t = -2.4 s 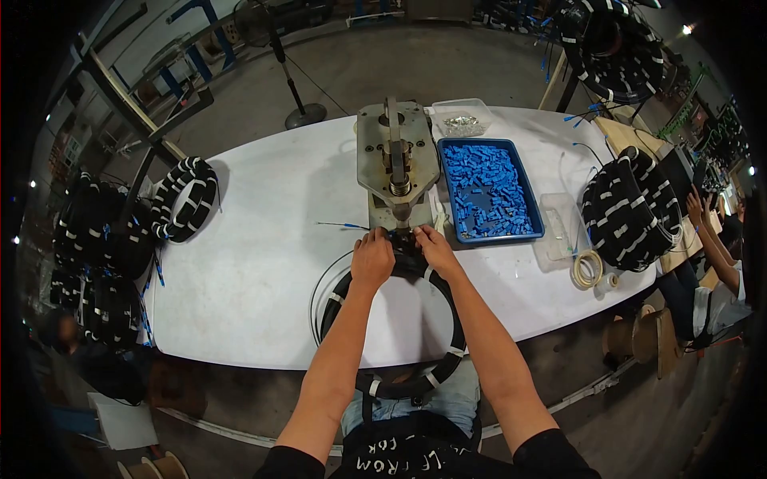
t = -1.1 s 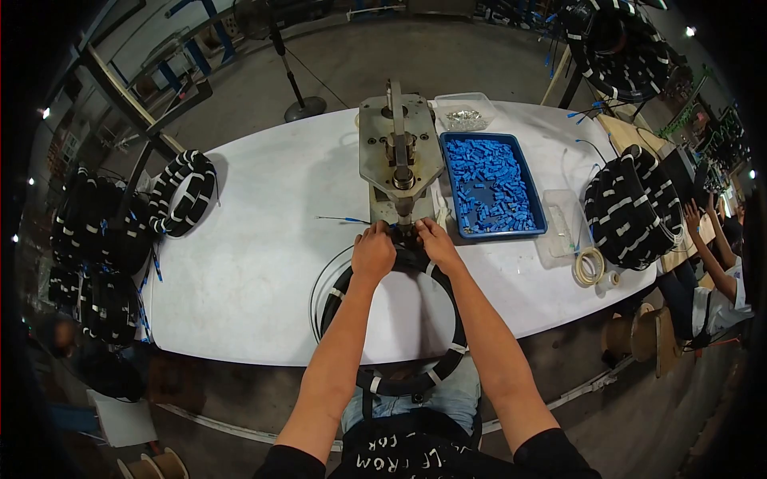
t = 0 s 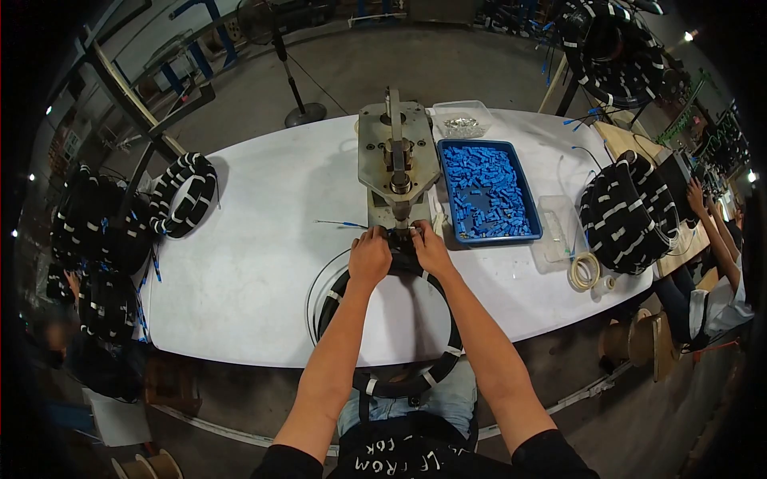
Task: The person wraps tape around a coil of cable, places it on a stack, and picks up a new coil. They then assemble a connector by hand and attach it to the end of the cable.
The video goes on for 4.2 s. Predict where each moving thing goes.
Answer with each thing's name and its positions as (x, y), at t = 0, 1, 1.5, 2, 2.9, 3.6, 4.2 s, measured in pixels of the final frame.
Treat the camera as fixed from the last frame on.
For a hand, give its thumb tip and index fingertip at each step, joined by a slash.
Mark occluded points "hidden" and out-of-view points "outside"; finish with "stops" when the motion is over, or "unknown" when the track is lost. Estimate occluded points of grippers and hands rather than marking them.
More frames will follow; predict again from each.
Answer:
black cable coil with white tape bands: (389, 326) (388, 325) (389, 325) (390, 325) (422, 336) (470, 303) (477, 287)
left hand: (382, 239)/(382, 237) (382, 240)/(382, 237) (383, 239)/(382, 238) (386, 240)/(382, 249) (413, 263)/(412, 261) (474, 236)/(473, 231) (476, 234)/(476, 230)
right hand: (412, 230)/(414, 227) (412, 229)/(413, 227) (412, 229)/(413, 226) (415, 234)/(413, 235) (439, 261)/(442, 260) (489, 244)/(490, 239) (491, 240)/(494, 231)

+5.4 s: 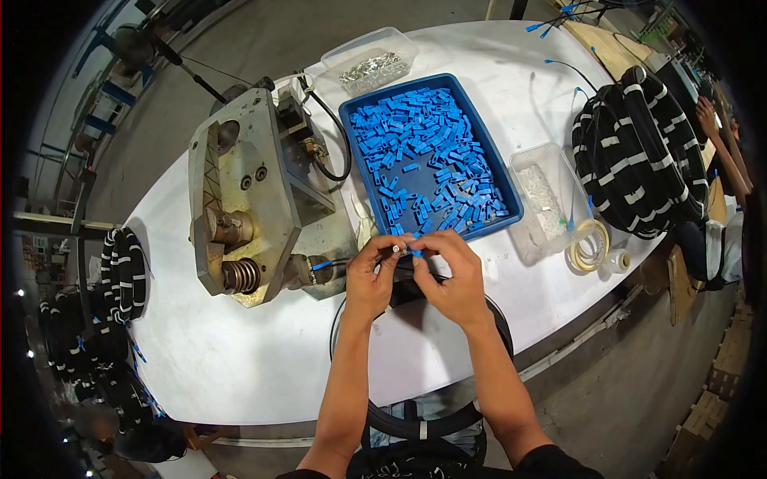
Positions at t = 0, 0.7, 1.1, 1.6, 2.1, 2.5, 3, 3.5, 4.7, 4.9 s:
left hand: (396, 250)/(401, 242) (391, 251)/(397, 247) (391, 251)/(397, 247) (390, 252)/(397, 247) (390, 254)/(398, 248) (389, 253)/(397, 247) (398, 252)/(401, 245) (399, 249)/(399, 243) (405, 258)/(402, 256) (407, 262)/(401, 260)
right hand: (420, 262)/(417, 244) (407, 261)/(428, 223) (407, 262)/(432, 226) (411, 261)/(436, 229) (409, 264)/(437, 232) (410, 264)/(436, 232) (416, 258)/(445, 231) (416, 253)/(438, 226) (416, 251)/(422, 231) (414, 251)/(414, 237)

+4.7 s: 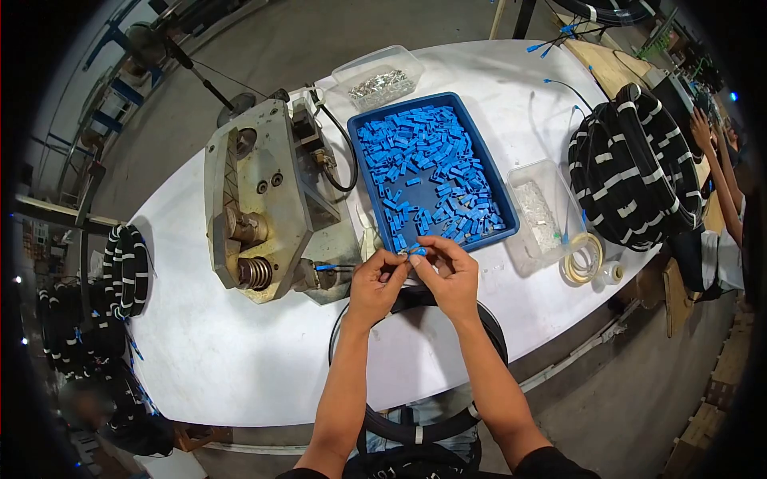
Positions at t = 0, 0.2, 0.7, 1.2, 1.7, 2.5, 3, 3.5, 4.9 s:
left hand: (406, 266)/(403, 264) (408, 270)/(402, 267) (408, 270)/(403, 272) (406, 267)/(401, 267) (409, 269)/(403, 270) (401, 269)/(393, 248) (398, 263)/(395, 258) stops
right hand: (417, 258)/(423, 241) (415, 259)/(415, 246) (418, 255)/(419, 242) (413, 257)/(414, 244) (412, 254)/(412, 244) (426, 246)/(423, 237) (422, 244)/(419, 236) (423, 242)/(421, 239) (414, 247)/(418, 237)

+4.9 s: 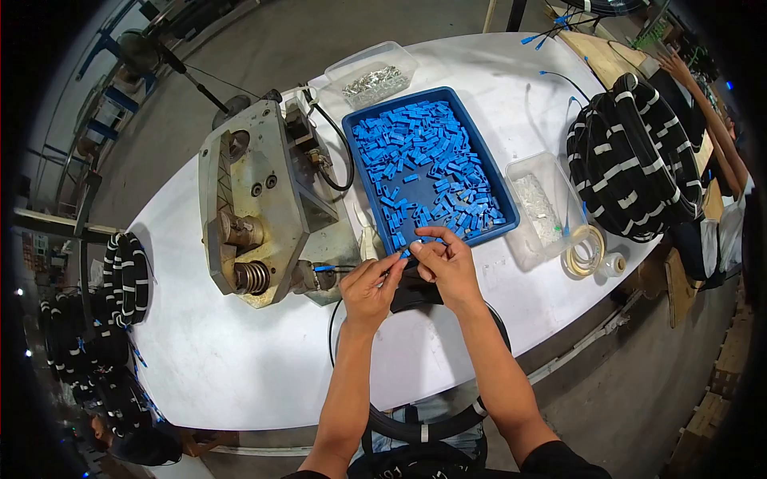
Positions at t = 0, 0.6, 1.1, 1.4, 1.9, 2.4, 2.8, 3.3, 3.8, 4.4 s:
black cable coil with white tape bands: (419, 364) (421, 364) (433, 363) (447, 378) (489, 380) (523, 363) (523, 355) stops
blue connector housing: (416, 245) (416, 245) (438, 245) (460, 267) (523, 271) (525, 244) (528, 251) (526, 248) stops
left hand: (399, 264)/(396, 255) (399, 264)/(397, 254) (432, 290)/(418, 244) (459, 320)/(443, 286) (506, 331)/(497, 281) (515, 264)/(516, 238) (525, 258)/(524, 248) (523, 254)/(522, 246) stops
right hand: (413, 245)/(417, 235) (413, 246)/(416, 236) (436, 251)/(443, 239) (456, 271)/(464, 260) (522, 272)/(527, 263) (526, 248)/(531, 240) (548, 266)/(546, 261) (558, 232)/(555, 228) (539, 219)/(537, 221) (533, 217)/(529, 219)

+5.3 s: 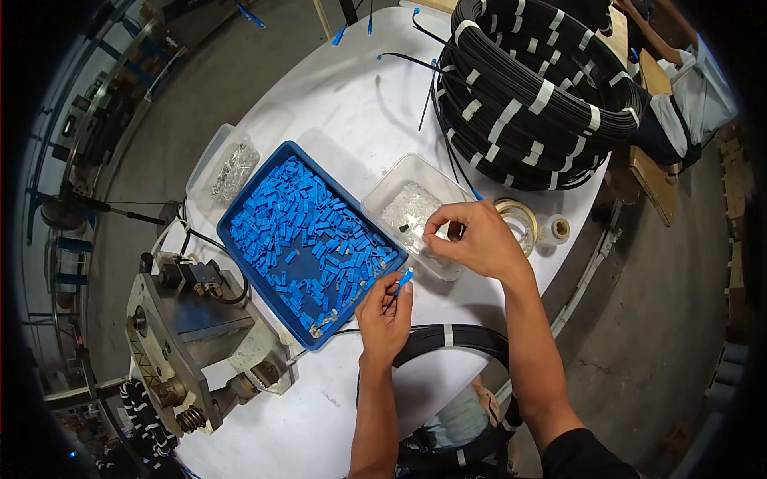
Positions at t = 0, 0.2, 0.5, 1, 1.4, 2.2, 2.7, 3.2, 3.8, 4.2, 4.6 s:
black cable coil with white tape bands: (446, 398) (445, 398) (446, 397) (445, 397) (446, 397) (442, 401) (440, 401) (441, 400) (442, 402) (440, 408) (434, 417)
blue connector housing: (407, 275) (407, 276) (406, 276) (403, 277) (401, 278) (381, 273) (384, 273) (387, 275) (387, 277) (392, 273) (403, 303)
small clear dust cap: (425, 238) (428, 232) (417, 231) (407, 266) (405, 268) (380, 265) (385, 265) (388, 268) (388, 272) (395, 265) (410, 297)
left hand: (407, 285)/(403, 275) (406, 285)/(402, 277) (405, 285)/(402, 276) (401, 286)/(398, 278) (399, 288)/(396, 277) (383, 286)/(383, 277) (386, 287)/(386, 277) (388, 288)/(387, 277) (388, 288)/(385, 279) (390, 289)/(385, 279) (401, 316)/(397, 303)
right hand: (433, 242)/(433, 236) (437, 238)/(440, 234) (431, 245)/(427, 240) (419, 268)/(413, 260) (414, 269)/(410, 262) (386, 280)/(386, 252) (389, 281)/(387, 257) (392, 279)/(388, 260) (392, 284)/(388, 266) (405, 316)/(412, 284) (406, 373)/(408, 325)

